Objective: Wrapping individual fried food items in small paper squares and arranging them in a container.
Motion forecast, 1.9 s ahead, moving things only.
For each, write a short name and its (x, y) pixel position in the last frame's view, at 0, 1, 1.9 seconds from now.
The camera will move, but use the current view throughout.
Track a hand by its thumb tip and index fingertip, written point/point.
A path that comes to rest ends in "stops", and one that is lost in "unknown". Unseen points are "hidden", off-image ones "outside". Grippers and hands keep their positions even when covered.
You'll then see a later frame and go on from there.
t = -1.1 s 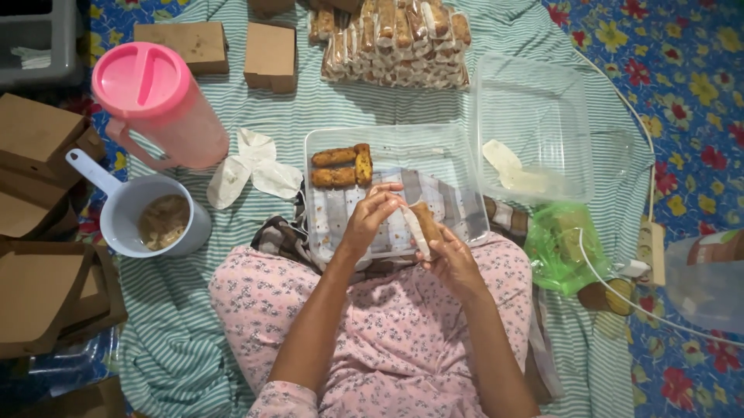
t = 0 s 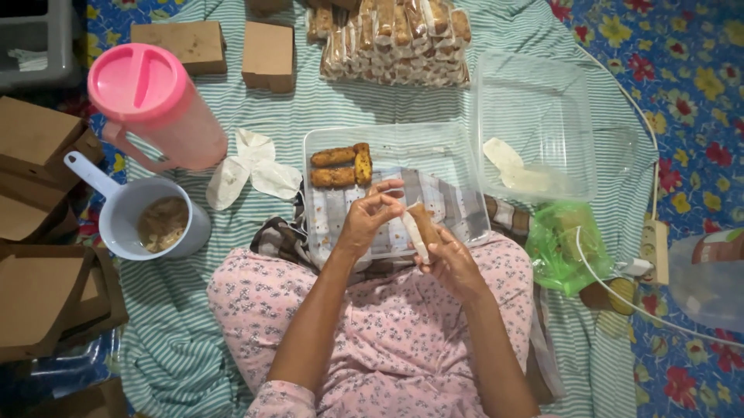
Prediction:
fried snack in clear wrapper with white paper: (421, 231) (407, 248) (405, 248)
right hand: (431, 242)/(423, 224) (425, 260)/(411, 238) (424, 260)/(409, 239)

